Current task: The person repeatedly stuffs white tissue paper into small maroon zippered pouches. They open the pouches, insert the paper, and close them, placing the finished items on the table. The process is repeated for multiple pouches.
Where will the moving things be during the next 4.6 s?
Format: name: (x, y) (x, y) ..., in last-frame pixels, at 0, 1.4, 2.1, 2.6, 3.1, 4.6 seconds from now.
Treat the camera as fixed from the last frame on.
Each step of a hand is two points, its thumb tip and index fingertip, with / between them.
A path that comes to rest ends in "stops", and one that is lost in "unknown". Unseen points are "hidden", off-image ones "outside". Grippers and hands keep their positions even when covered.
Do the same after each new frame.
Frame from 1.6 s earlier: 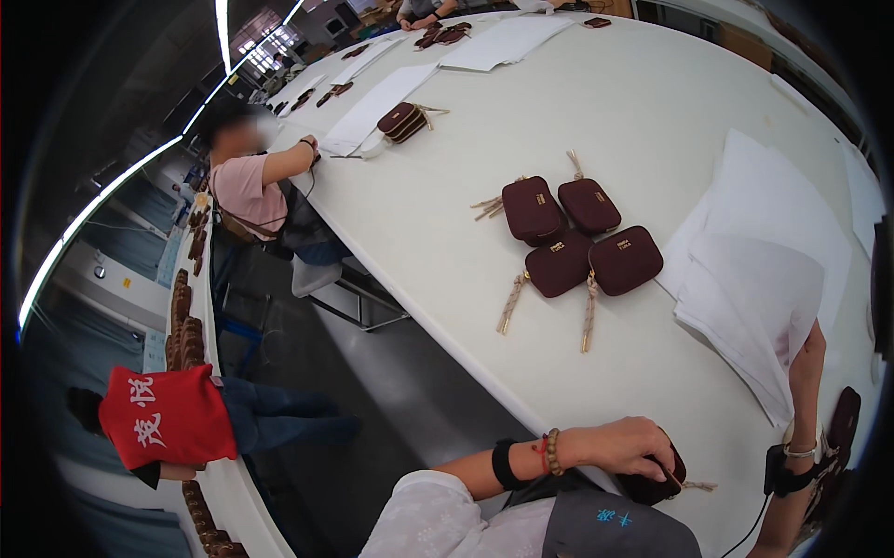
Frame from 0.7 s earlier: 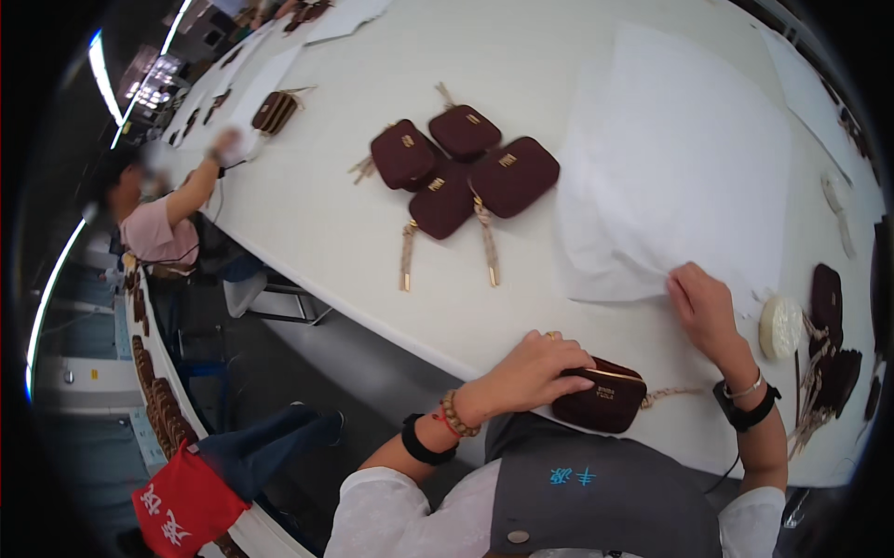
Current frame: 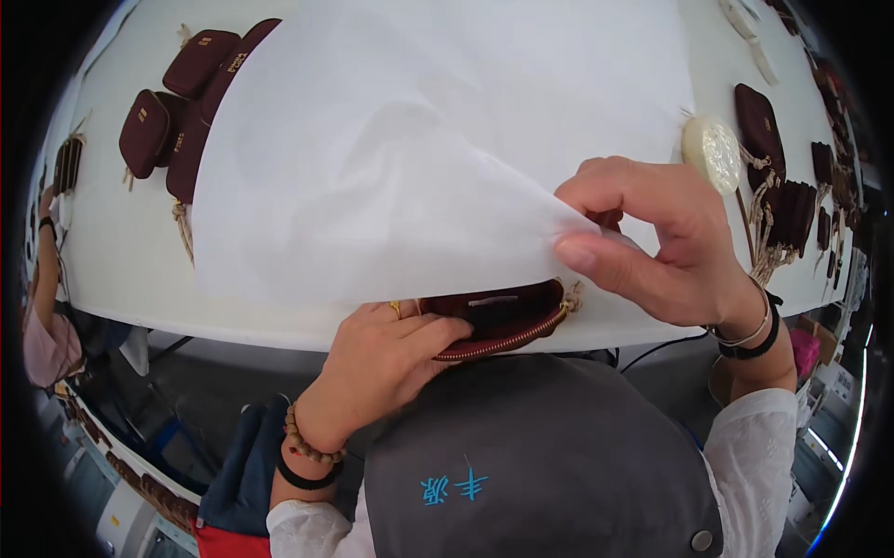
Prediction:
maroon zippered pouch: (496, 321) (478, 345) (476, 343) (481, 344) (485, 334) (534, 280)
white tissue paper sheet: (412, 160) (548, 161) (556, 160) (505, 160) (476, 178) (428, 28)
left hand: (451, 358)/(463, 335) (491, 356)/(502, 346) (491, 337)/(490, 314) (468, 336)/(463, 322) (439, 342)/(423, 274) (525, 321)/(519, 303)
right hand: (564, 258)/(559, 230) (513, 350)/(515, 355) (505, 368)/(477, 365) (534, 285)/(531, 271) (516, 331)/(527, 334) (603, 295)/(590, 284)

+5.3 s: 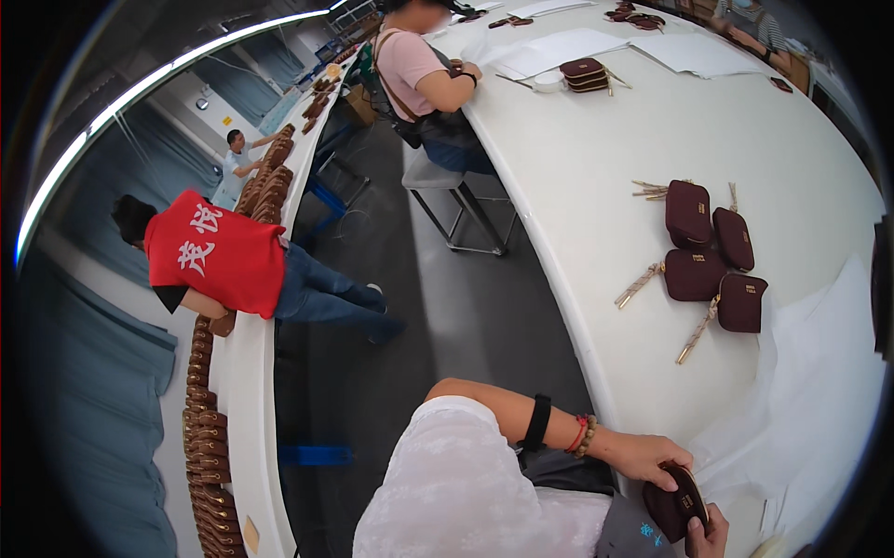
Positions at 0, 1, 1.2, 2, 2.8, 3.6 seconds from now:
maroon zippered pouch: (676, 502) (650, 500) (650, 500) (661, 522) (653, 523) (646, 525)
white tissue paper sheet: (796, 412) (731, 428) (724, 423) (750, 413) (743, 432) (728, 484)
left hand: (670, 491)/(679, 482) (649, 443)/(666, 450) (638, 459)/(645, 456) (643, 506)/(651, 494) (647, 506)/(656, 498) (645, 508)/(643, 503)
right hand: (693, 516)/(685, 511) (704, 508)/(698, 529) (706, 543)/(715, 544) (692, 543)/(696, 537) (685, 542)/(694, 543) outside/(634, 550)

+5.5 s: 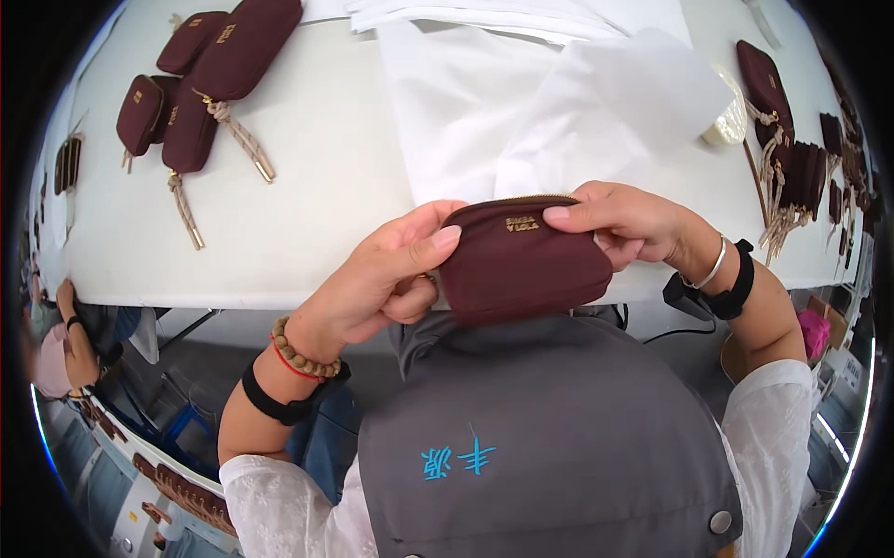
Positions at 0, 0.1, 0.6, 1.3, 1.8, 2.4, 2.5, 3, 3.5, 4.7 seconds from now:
maroon zippered pouch: (522, 259) (533, 246) (507, 302) (505, 300) (514, 301) (522, 321) (516, 322) (513, 293) (522, 293) (523, 303)
white tissue paper sheet: (538, 119) (544, 106) (495, 140) (526, 131) (469, 154) (533, 198) (533, 204) (511, 159) (529, 176) (513, 176)
left hand: (458, 235)/(482, 221) (462, 266)/(484, 207) (446, 324)/(452, 282) (420, 262)/(438, 255) (467, 308)/(472, 295) (479, 311)/(484, 304) (475, 307)/(483, 307) (490, 308)/(474, 281) (467, 277)/(464, 269) (441, 249)/(454, 233)
right hand: (549, 209)/(581, 252) (556, 191)/(586, 239) (537, 290)/(549, 298) (556, 312)/(564, 294) (592, 239)/(572, 232) (570, 339)/(589, 324) (557, 332)/(589, 335) (534, 257)/(526, 279) (552, 259)/(534, 285) (569, 295)/(578, 291)

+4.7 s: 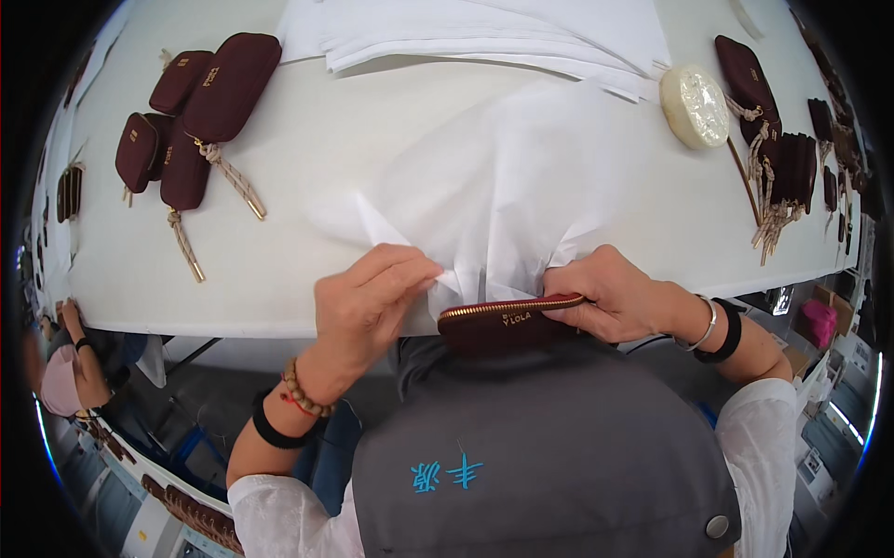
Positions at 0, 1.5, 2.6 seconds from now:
maroon zippered pouch: (506, 325) (499, 336) (509, 345)
white tissue paper sheet: (489, 202) (505, 247) (540, 235)
left hand: (423, 278)/(434, 262) (473, 324)/(469, 322) (472, 378)/(470, 335)
right hand: (550, 315)/(560, 310) (563, 311)/(555, 324) (539, 328)/(556, 333)

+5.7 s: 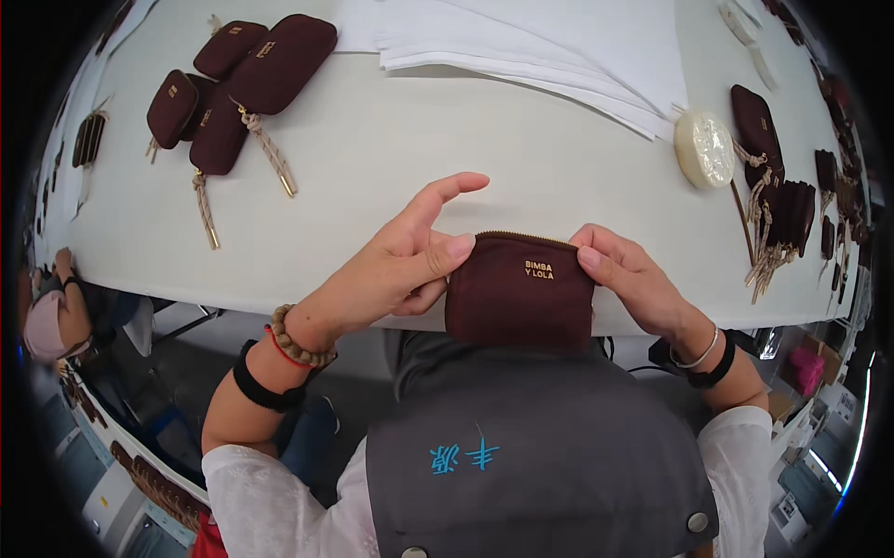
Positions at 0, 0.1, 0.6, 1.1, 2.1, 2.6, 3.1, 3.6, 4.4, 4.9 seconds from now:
maroon zippered pouch: (520, 292) (507, 308) (522, 350) (514, 215) (553, 253) (571, 231) (583, 253) (452, 189) (496, 190) (510, 231)
thin wooden stick: (740, 219) (740, 219) (740, 219) (740, 219) (740, 219) (740, 219) (740, 219) (744, 208) (607, 279) (630, 290)
left hand: (472, 230)/(484, 190) (470, 245)/(475, 191) (472, 380)/(503, 288) (494, 240)/(444, 157) (561, 303)/(540, 211) (562, 319)/(536, 192) (566, 319)/(562, 218) (379, 182)/(405, 144) (410, 180)/(437, 144) (474, 226)/(456, 166)
right hand: (580, 249)/(571, 268) (572, 295)/(566, 289) (574, 341)/(586, 329) (570, 256)/(544, 226) (609, 256)/(566, 261) (613, 253)/(566, 240) (588, 303)/(546, 284) (747, 209)/(757, 188) (633, 297)/(639, 294) (588, 280)/(600, 280)

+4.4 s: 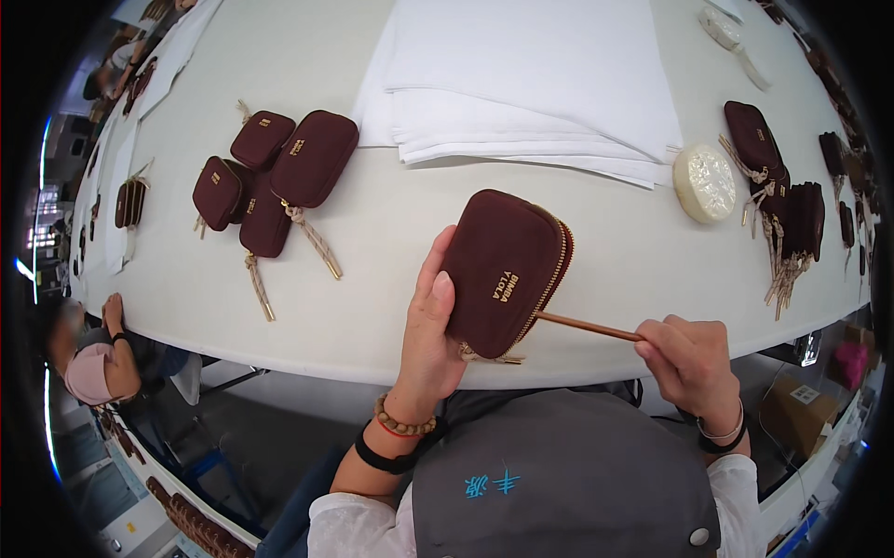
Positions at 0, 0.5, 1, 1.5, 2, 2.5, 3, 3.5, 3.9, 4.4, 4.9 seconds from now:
maroon zippered pouch: (506, 273) (523, 304) (540, 304) (548, 328) (464, 267) (513, 317) (502, 325) (554, 321) (566, 349) stops
white tissue paper sheet: hidden hidden hidden hidden hidden (531, 301) (509, 295) (563, 285) (568, 254) (574, 258) (542, 217)
thin wooden stick: (615, 332) (634, 340) (624, 339) (627, 281) (625, 233) (638, 237) stops
left hand: (436, 270)/(457, 229) (494, 301)/(476, 247) (536, 331)/(510, 259) (534, 339)/(530, 281) (429, 277)/(449, 252) (516, 341)/(490, 297) (525, 344)/(507, 310) (526, 327)/(517, 317) (546, 304)/(528, 250) (476, 259)/(480, 230) (366, 232)/(380, 218)
right hand: (642, 344)/(647, 341) (598, 335)/(610, 334) (630, 342)/(632, 341) (610, 342)/(616, 344) (662, 255)/(659, 243) (563, 344)/(542, 303) (516, 340)/(509, 326) (574, 298)/(571, 289) (587, 256)/(586, 215) (654, 210)/(652, 189) (721, 159)/(697, 168)

